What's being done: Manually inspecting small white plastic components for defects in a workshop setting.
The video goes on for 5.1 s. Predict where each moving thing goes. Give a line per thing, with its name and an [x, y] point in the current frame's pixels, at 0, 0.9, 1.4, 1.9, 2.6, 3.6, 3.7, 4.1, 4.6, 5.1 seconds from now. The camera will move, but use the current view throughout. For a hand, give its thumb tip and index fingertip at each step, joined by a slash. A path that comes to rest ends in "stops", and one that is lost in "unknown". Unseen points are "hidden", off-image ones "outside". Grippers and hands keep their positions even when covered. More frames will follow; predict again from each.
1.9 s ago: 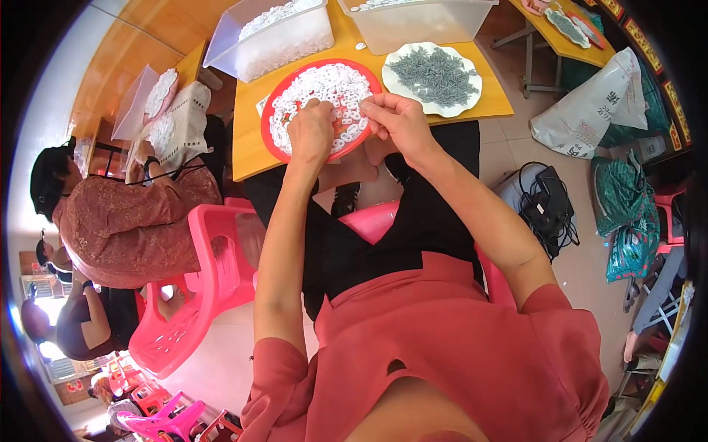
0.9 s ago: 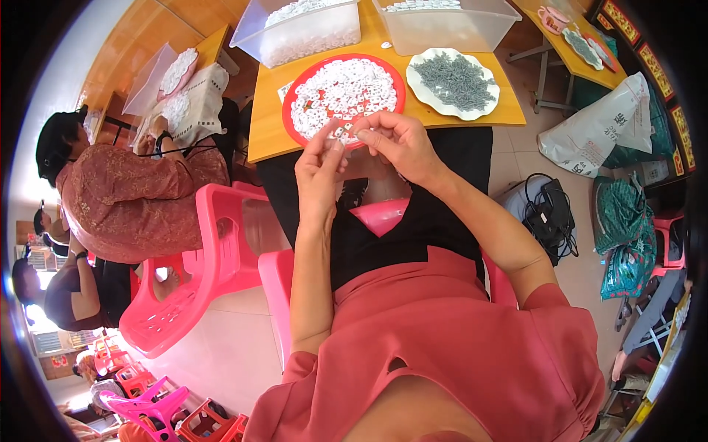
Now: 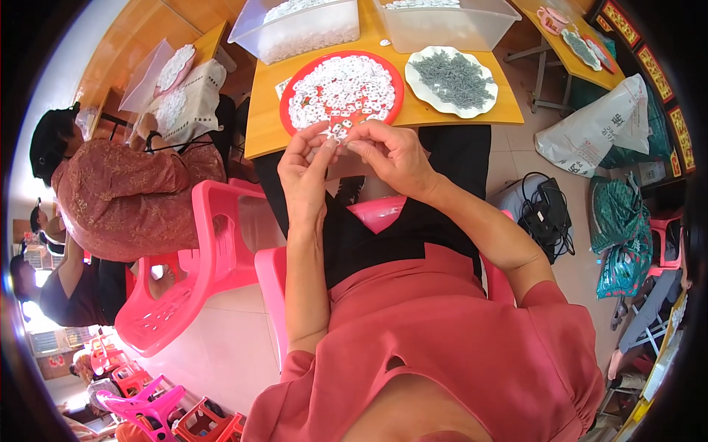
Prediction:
small white plastic piece: [333, 140] [346, 137] [345, 137] [348, 133] [353, 136] [329, 152] [327, 154] [333, 168] [339, 172] [317, 174]
small grey pin: [342, 143] [351, 135] [352, 131] [354, 127] [358, 135] [335, 148] [334, 151] [338, 165] [345, 169] [322, 170]
left hand: [334, 149]/[324, 129] [345, 150]/[346, 136] [346, 147]/[347, 134] [348, 143]/[352, 130] [355, 145]/[340, 121] [329, 160]/[320, 147] [327, 162]/[320, 148] [331, 177]/[328, 164] [339, 182]/[340, 170] [314, 184]/[315, 171]
right hand: [357, 157]/[353, 151] [363, 146]/[361, 142] [364, 144]/[365, 142] [366, 139]/[367, 137] [368, 142]/[366, 145] [377, 101]/[377, 99] [371, 103]/[373, 101] [375, 102]/[378, 104] [375, 108]/[376, 107] [319, 155]/[312, 154]

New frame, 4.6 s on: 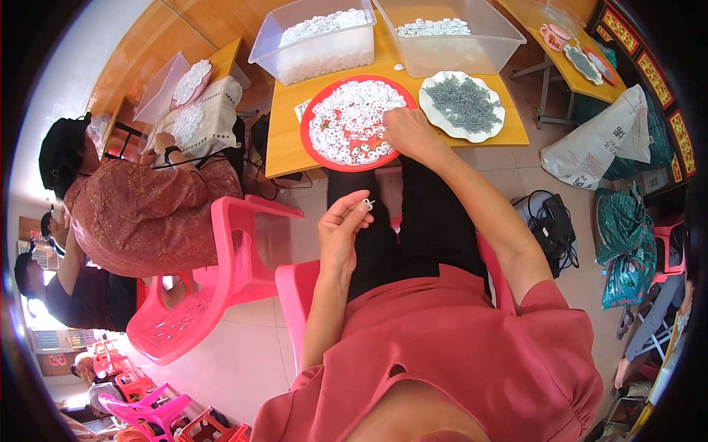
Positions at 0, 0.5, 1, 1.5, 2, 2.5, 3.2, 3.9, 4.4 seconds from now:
small white plastic piece: [367, 204] [350, 208] [332, 207] [332, 211] [336, 216] [341, 231] [344, 232] [348, 231] [350, 237]
small grey pin: [373, 202] [354, 205] [337, 203] [336, 209] hidden hidden hidden hidden hidden
small white plastic piece: hidden [342, 192] [340, 194] [337, 200] [338, 212] [343, 227] [343, 226] [345, 224] [346, 231]
left hand: [367, 214]/[368, 202] [347, 218]/[348, 205] [332, 218]/[327, 207] [333, 223]/[326, 214] [337, 228]/[325, 217] [346, 242]/[351, 217] [341, 238]/[345, 218] [335, 237]/[347, 215] [332, 244]/[352, 222]
right hand: [396, 140]/[397, 139] [352, 192]/[344, 189] [353, 199]/[347, 190] [349, 210]/[342, 198] [352, 218]/[343, 208] [356, 233]/[363, 222] [353, 229]/[350, 240] [356, 242]/[362, 234] [353, 249]/[358, 232]

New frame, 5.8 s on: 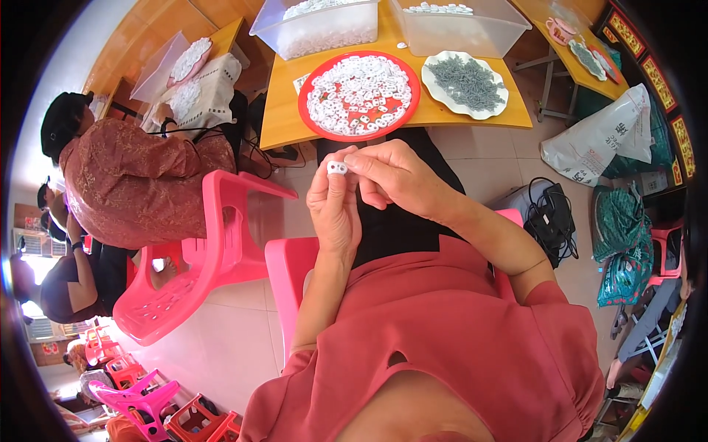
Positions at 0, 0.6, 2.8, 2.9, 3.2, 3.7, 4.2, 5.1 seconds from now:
small white plastic piece: [336, 169] [403, 11] hidden hidden hidden hidden hidden hidden
small white plastic piece: [337, 167] [403, 11] hidden hidden hidden hidden hidden hidden
left hand: [335, 181]/[342, 159] [321, 170]/[331, 157] [326, 164]/[333, 159] [327, 163]/[334, 158] [351, 140]/[348, 137] [370, 123]/[368, 118] [362, 116]/[363, 108] unknown
right hand: [353, 165]/[345, 192] [416, 25]/[407, 33] [378, 126]/[379, 122] [378, 126]/[380, 121] [378, 121]/[383, 116] [388, 107]/[385, 104] [391, 111]/[383, 108] [357, 160]/[339, 142]

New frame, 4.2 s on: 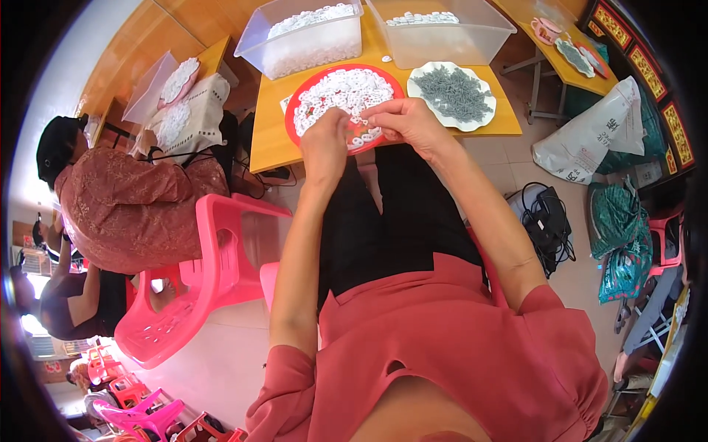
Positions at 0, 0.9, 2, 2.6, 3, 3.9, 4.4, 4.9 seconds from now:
small white plastic piece: hidden hidden [321, 184] [325, 178] [321, 178] [291, 193] [321, 188] [312, 188]
small grey pin: hidden [322, 184] [326, 181] [329, 175] [318, 178] [292, 185] [323, 182] [314, 182]
right hand: [372, 131]/[364, 128] [336, 187]/[317, 171] [335, 187]/[325, 169] [340, 182]/[336, 175] [333, 185]/[334, 180] [479, 391]/[494, 389] [435, 323]/[436, 317] [468, 379]/[486, 361]

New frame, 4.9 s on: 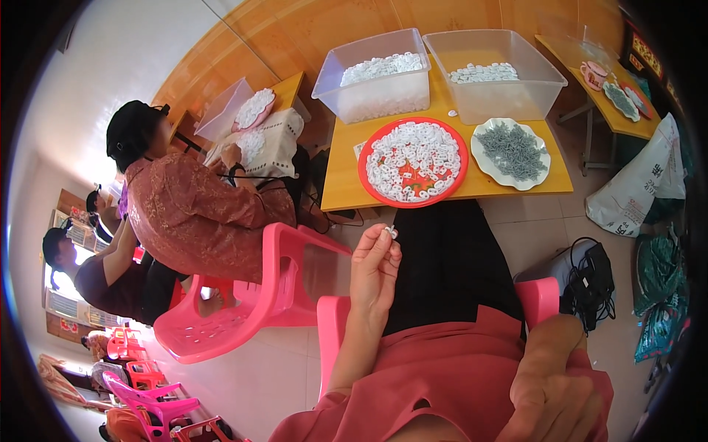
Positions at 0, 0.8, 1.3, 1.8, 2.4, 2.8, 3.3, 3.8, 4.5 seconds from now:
small white plastic piece: [391, 232] [386, 231] [384, 232] [386, 232] [383, 230] [384, 239] [392, 243] stops
small grey pin: [393, 228] [387, 226] [384, 227] [386, 226] [385, 224] [383, 233] [390, 237] [398, 238] [400, 241]
small white plastic piece: hidden hidden hidden [427, 182] [402, 199] [397, 234] [403, 236] stops
left hand: [384, 243]/[385, 235] [378, 241]/[380, 236] [375, 241]/[376, 236] [378, 241]/[378, 235] [374, 239]/[376, 233] [373, 246]/[379, 239] [380, 253]/[386, 245] [388, 252]/[382, 244] [392, 255]/[385, 248]
right hand: [494, 405]/[512, 391] [444, 186]/[449, 194] [436, 195]/[437, 188] [435, 186]/[436, 181] [411, 205]/[404, 204] [408, 238]/[392, 233] [409, 249]/[394, 239] [412, 240]/[402, 230] [413, 241]/[405, 232]

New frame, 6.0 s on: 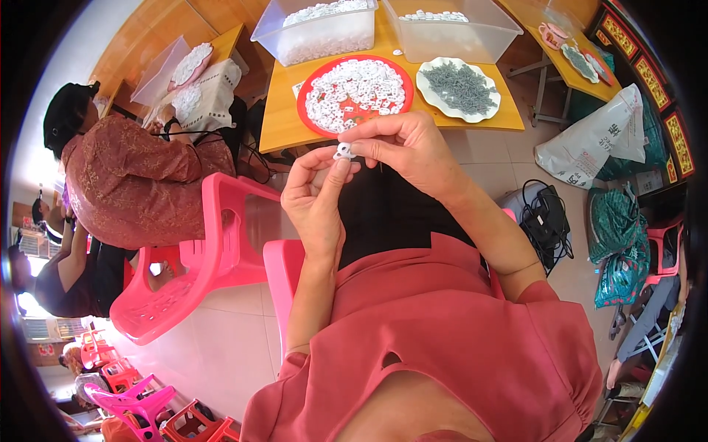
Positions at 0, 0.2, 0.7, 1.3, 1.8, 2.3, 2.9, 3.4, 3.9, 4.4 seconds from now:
small white plastic piece: [343, 156] [345, 157] [350, 162] [338, 161] [336, 160] [350, 160] [349, 142] [352, 130] [356, 134] outside
small white plastic piece: [344, 148] [345, 150] [352, 155] [339, 157] [336, 154] [348, 154] [347, 138] [353, 127] [357, 132] outside
left hand: [343, 168]/[335, 160] [347, 169]/[335, 158] [359, 175]/[355, 146] [345, 170]/[346, 149] [326, 170]/[332, 148] [334, 166]/[357, 142] [335, 150]/[350, 130] [349, 143]/[355, 124] [351, 149]/[357, 130] [321, 148]/[325, 132]
right hand: [357, 156]/[344, 147] [359, 156]/[347, 148] [364, 158]/[364, 143] [351, 165]/[348, 177] [349, 176]/[348, 166] [357, 176]/[361, 153] [357, 163]/[361, 146] [369, 131]/[361, 149] [375, 135]/[368, 162] outside/[399, 1]

